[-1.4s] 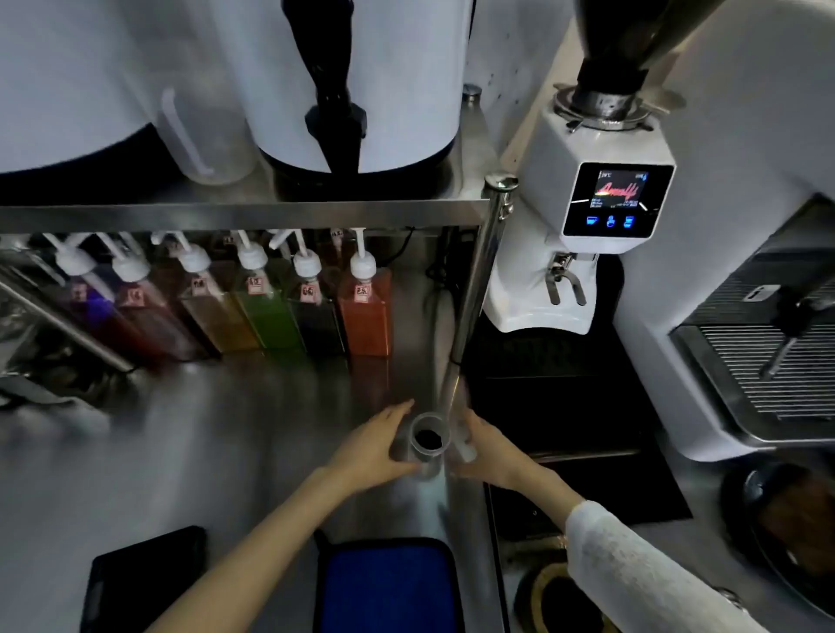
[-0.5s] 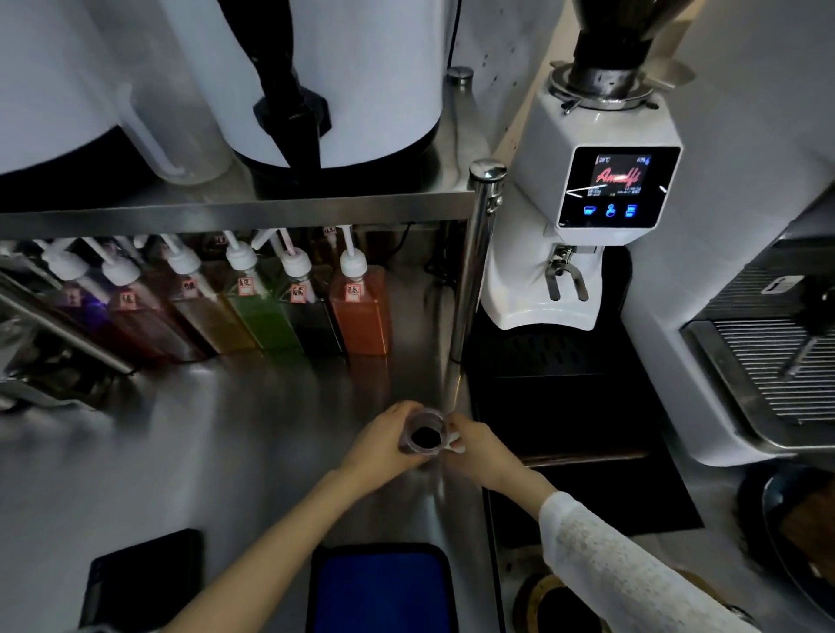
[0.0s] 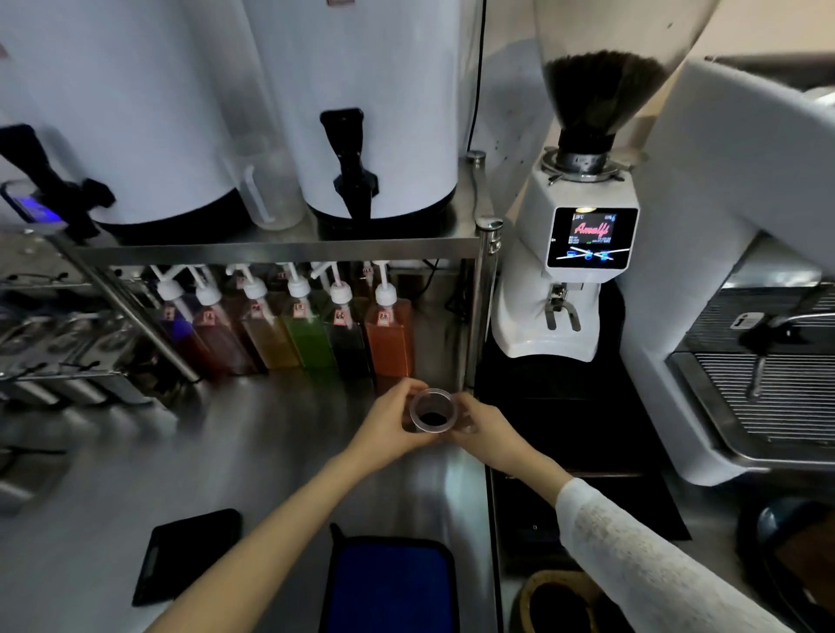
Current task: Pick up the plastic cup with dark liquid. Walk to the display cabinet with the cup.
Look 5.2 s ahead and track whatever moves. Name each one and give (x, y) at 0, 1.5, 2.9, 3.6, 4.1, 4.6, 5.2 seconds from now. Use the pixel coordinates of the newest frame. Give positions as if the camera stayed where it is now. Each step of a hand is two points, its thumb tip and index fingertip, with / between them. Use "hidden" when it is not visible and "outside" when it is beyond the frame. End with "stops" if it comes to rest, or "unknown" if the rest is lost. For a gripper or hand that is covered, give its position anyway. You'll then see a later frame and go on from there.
small clear plastic cup: (432, 412) outside hidden hidden hidden hidden hidden
left hand: (447, 437)/(430, 394) outside unknown
right hand: (442, 434)/(444, 404) outside unknown

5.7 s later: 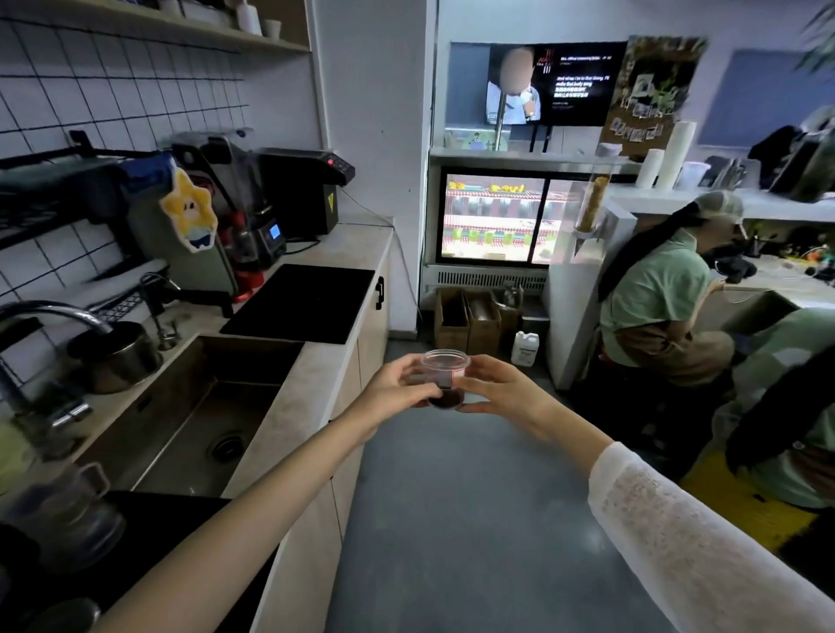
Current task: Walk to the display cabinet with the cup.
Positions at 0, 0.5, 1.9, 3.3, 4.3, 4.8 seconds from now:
small clear plastic cup: (445, 377) (451, 300) (457, 221) (489, 198) (481, 180) (482, 194)
left hand: (440, 390)/(439, 359) (448, 307)/(446, 291) (455, 226)/(455, 220) (490, 199)/(488, 199) (481, 180)/(480, 178) (483, 195)/(480, 194)
right hand: (457, 382)/(453, 367) (459, 302)/(456, 296) (462, 220)/(463, 220) (493, 197)/(493, 197) (484, 180)/(484, 180) (484, 195)/(485, 195)

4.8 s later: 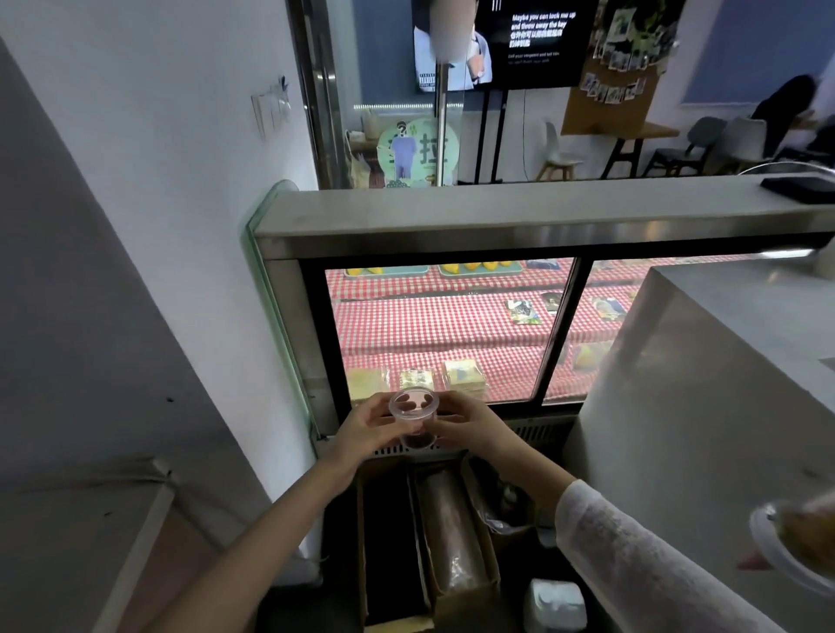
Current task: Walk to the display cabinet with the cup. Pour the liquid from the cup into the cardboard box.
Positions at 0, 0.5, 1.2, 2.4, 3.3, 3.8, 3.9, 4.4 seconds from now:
small clear plastic cup: (415, 414) (404, 480) (396, 520) (404, 504) stops
left hand: (418, 429)/(410, 401) (406, 494)/(402, 468) (398, 532)/(395, 508) (407, 518)/(404, 496) (387, 514)/(387, 494) (379, 511)/(383, 500) stops
right hand: (424, 429)/(425, 406) (408, 492)/(411, 472) (401, 534)/(402, 513) (401, 518)/(407, 497) (407, 515)/(406, 492) (407, 517)/(400, 498) stops

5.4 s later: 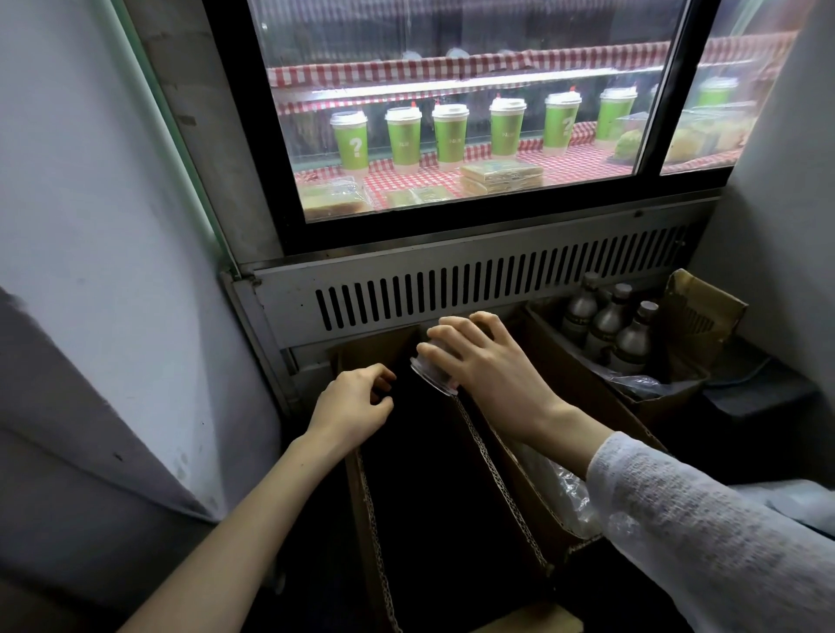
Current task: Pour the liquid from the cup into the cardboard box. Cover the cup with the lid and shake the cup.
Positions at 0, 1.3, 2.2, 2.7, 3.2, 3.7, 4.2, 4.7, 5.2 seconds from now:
small clear plastic cup: (438, 365) (454, 370) (429, 376) (428, 383) (430, 372) (434, 377) (423, 384) (425, 374) (439, 379)
left hand: (390, 397)/(397, 376) (425, 411)/(412, 339) (444, 393)/(431, 356) (453, 395)/(431, 360) (454, 385)/(435, 353) (457, 383)/(440, 353) (446, 393)/(432, 361) (448, 384)/(431, 354) (460, 384)/(442, 357)
right hand: (447, 376)/(426, 348) (443, 379)/(453, 371) (416, 380)/(427, 347) (469, 333)/(459, 253) (468, 363)/(430, 295) (479, 382)/(426, 321) (480, 405)/(421, 347) (471, 393)/(410, 341) (476, 402)/(432, 338)

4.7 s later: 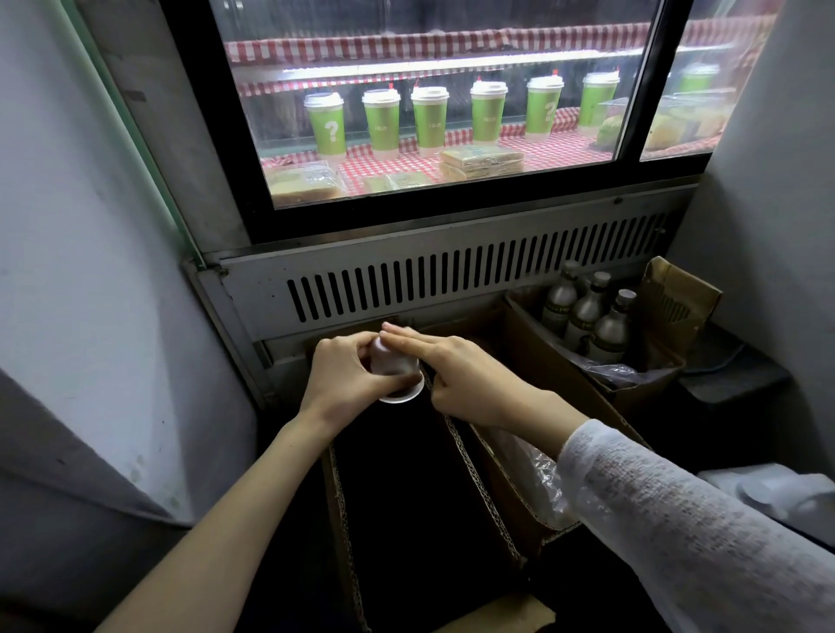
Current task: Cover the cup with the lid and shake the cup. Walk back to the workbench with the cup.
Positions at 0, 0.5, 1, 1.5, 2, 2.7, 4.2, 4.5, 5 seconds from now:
small clear plastic cup: (397, 367) (412, 372) (396, 347) (401, 342) (397, 352) (397, 328) outside hidden hidden
left hand: (420, 376)/(403, 346) (433, 377)/(415, 349) (421, 353)/(388, 327) (422, 351)/(386, 326) (409, 370)/(380, 336) (407, 352)/(383, 311) outside unknown
right hand: (443, 386)/(380, 333) (449, 394)/(403, 330) (420, 391)/(408, 391) (406, 384)/(391, 376) (402, 378)/(402, 342) (409, 345)/(410, 307) outside unknown

